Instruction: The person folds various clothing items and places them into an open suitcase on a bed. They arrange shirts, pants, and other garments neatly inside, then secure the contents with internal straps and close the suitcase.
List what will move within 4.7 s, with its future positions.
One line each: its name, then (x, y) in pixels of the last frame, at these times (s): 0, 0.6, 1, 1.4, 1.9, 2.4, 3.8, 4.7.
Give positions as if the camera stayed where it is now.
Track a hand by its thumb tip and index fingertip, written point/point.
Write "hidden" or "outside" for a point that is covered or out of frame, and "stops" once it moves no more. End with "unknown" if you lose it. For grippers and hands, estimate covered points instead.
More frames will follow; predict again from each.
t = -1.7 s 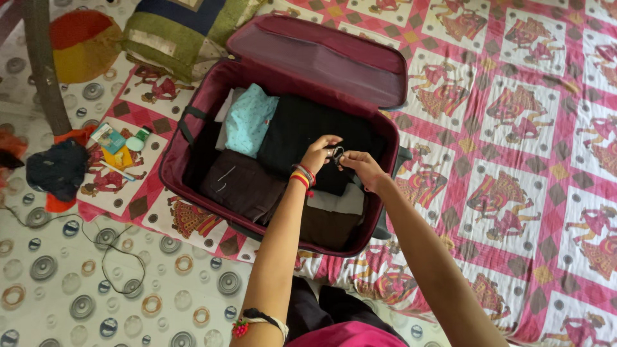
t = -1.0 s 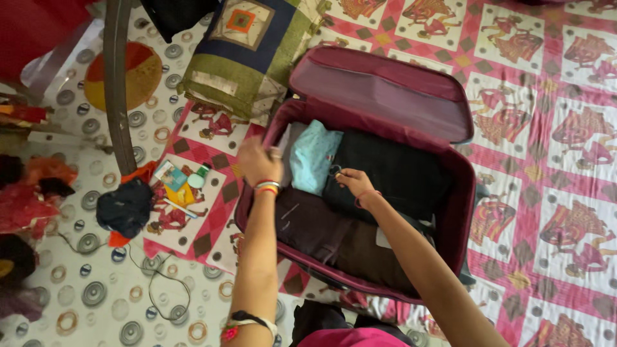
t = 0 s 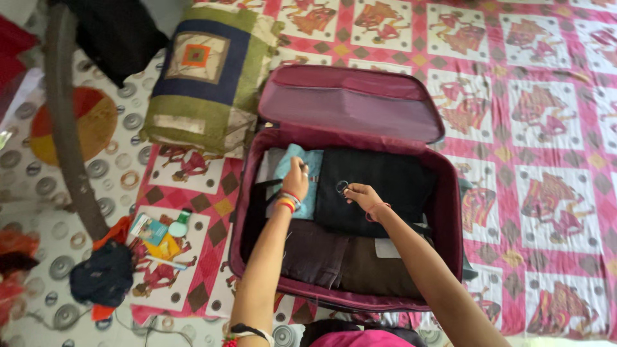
black strap with buckle clip: (275, 187) (298, 191) (299, 190) (299, 191) (293, 190) (294, 192) (290, 192) (288, 191)
black strap with ring buckle: (355, 196) (365, 195) (365, 196) (363, 197) (362, 200) (363, 199) (365, 206) (364, 205)
left hand: (306, 165)/(301, 161) (340, 194)/(344, 175) (341, 196)/(347, 177) (338, 193)/(343, 173) (334, 194)/(335, 197) (335, 187)/(334, 190) (335, 199)/(336, 200) (333, 197)/(333, 199)
right hand: (345, 191)/(345, 195) (353, 188)/(353, 193) (350, 192)/(348, 194) (350, 194)/(346, 194) (350, 197)/(348, 199) (350, 195)/(346, 195) (352, 204)/(349, 202) (352, 203)/(348, 201)

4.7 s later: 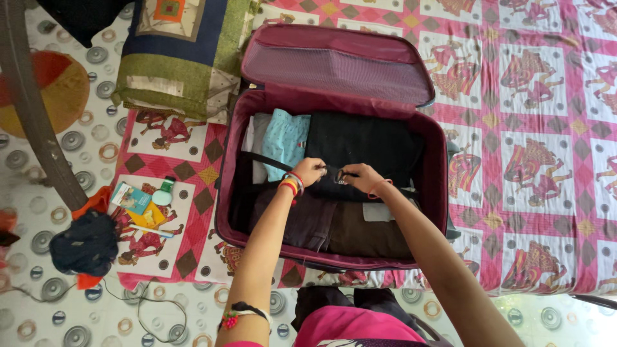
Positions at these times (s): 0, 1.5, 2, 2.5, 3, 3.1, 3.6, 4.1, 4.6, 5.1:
black strap with ring buckle: (357, 180) (358, 180) (364, 181) (368, 186) stops
left hand: (325, 173)/(324, 174) (327, 172)/(326, 171) (311, 177)/(296, 177) (302, 169)/(292, 173) (287, 172)/(278, 153) (287, 172)/(277, 154) (287, 173)/(278, 156) (286, 172)/(277, 156) (284, 164)/(277, 154) (307, 157)/(290, 147)
right hand: (344, 179)/(340, 177) (339, 179)/(342, 173) (355, 174)/(369, 173) (359, 176)/(370, 178) (354, 160)/(353, 153) (353, 158)/(353, 153) (352, 155)/(352, 157) (358, 169)/(358, 167) (442, 130)/(437, 134) (388, 165)/(407, 152)

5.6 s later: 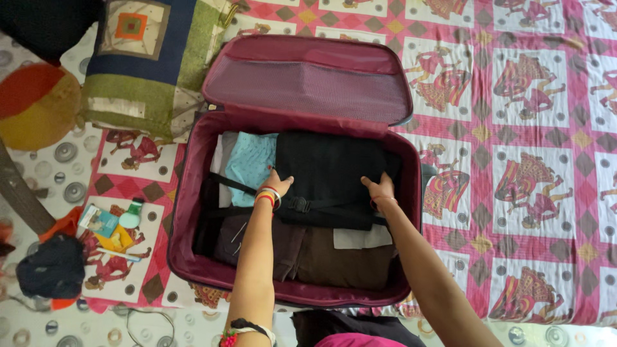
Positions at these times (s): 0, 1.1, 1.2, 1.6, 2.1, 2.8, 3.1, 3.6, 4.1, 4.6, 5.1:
left hand: (291, 179)/(270, 170) (324, 180)/(308, 138) (321, 180)/(308, 138) (258, 162)/(250, 141) (251, 184)/(245, 179) (241, 176)/(235, 173) (237, 182)/(229, 176) (239, 189)/(239, 182) (248, 169)/(251, 163) (252, 198)/(251, 150) (252, 185)/(255, 151)
right hand: (362, 178)/(377, 170) (344, 180)/(357, 146) (344, 181)/(356, 147) (320, 179)/(328, 148) (266, 195)/(252, 165) (247, 206)/(233, 169) (242, 205)/(235, 167) (245, 190)/(241, 170) (252, 192)/(249, 173) (255, 198)/(250, 151) (254, 193)/(252, 151)

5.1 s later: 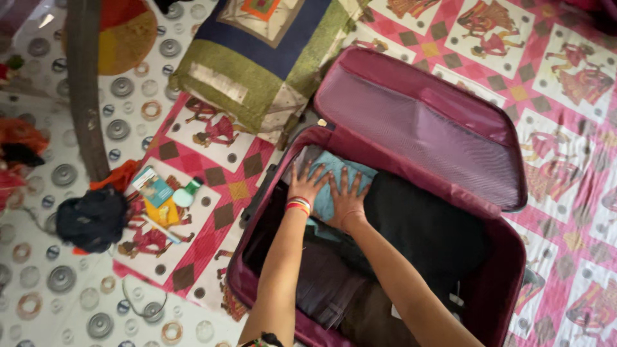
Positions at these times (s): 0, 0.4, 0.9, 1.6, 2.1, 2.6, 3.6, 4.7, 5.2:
left hand: (312, 204)/(330, 172) (314, 213)/(306, 189) (305, 239)/(294, 219) (311, 252)/(298, 232) (309, 250)/(311, 223) (304, 243)/(295, 215) (310, 279)/(325, 223) (375, 332)/(406, 298) (378, 334)/(401, 294)
right hand: (318, 218)/(332, 174) (323, 219)/(331, 192) (311, 242)/(308, 217) (311, 222)/(307, 208) (307, 234)/(308, 215) (305, 241)/(309, 216) (325, 300)/(325, 258) outside/(417, 299) outside/(414, 292)

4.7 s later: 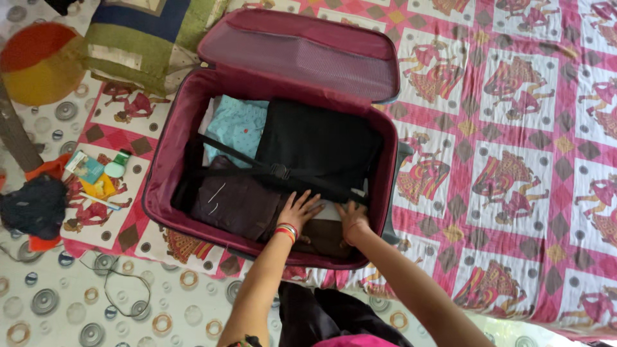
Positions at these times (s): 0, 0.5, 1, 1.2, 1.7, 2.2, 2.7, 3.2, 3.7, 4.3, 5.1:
left hand: (307, 242)/(324, 205) (311, 245)/(325, 207) (319, 230)/(331, 205) (318, 191)/(337, 167) (314, 181)/(322, 138) (298, 167)/(296, 120) (298, 169)/(297, 123) (297, 143)/(289, 106) (297, 149)/(290, 108) (298, 147)/(291, 109) (291, 191)/(288, 140)
right hand: (345, 248)/(336, 206) (344, 251)/(334, 202) (333, 205)/(341, 200) (331, 197)/(347, 175) (327, 182)/(350, 155) (329, 160)/(349, 123) (328, 162)/(348, 130) (326, 160)/(348, 121) (329, 164)/(346, 125) (329, 164)/(352, 129) (312, 202)/(338, 155)

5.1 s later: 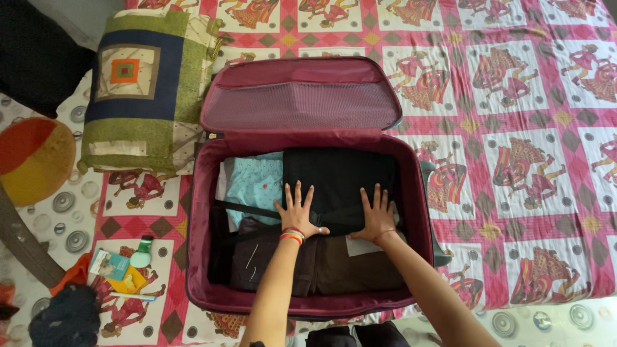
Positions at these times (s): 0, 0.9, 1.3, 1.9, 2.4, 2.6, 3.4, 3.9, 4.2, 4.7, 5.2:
maroon suitcase with mesh-lined lid: (307, 187) (307, 187) (307, 187) (307, 187) (307, 187) (307, 187) (307, 187) (307, 187) (307, 169) (304, 148) (309, 183)
left hand: (327, 234)/(311, 185) (314, 226)/(310, 186) (285, 166)/(276, 139) (243, 129)/(229, 124) (221, 136)/(189, 122) (216, 139)/(187, 126) (210, 134)/(207, 137) (204, 129)/(201, 129) (201, 126)/(198, 123) (195, 142)/(186, 136) (163, 157)/(176, 142)
right hand: (350, 239)/(364, 188) (356, 236)/(361, 186) (360, 184)/(366, 158) (370, 140)/(375, 128) (376, 131)/(393, 125) (379, 130)/(398, 130) (384, 136)/(386, 137) (385, 133)/(386, 128) (387, 132)/(391, 124) (399, 136)/(410, 119) (426, 131)/(421, 123)

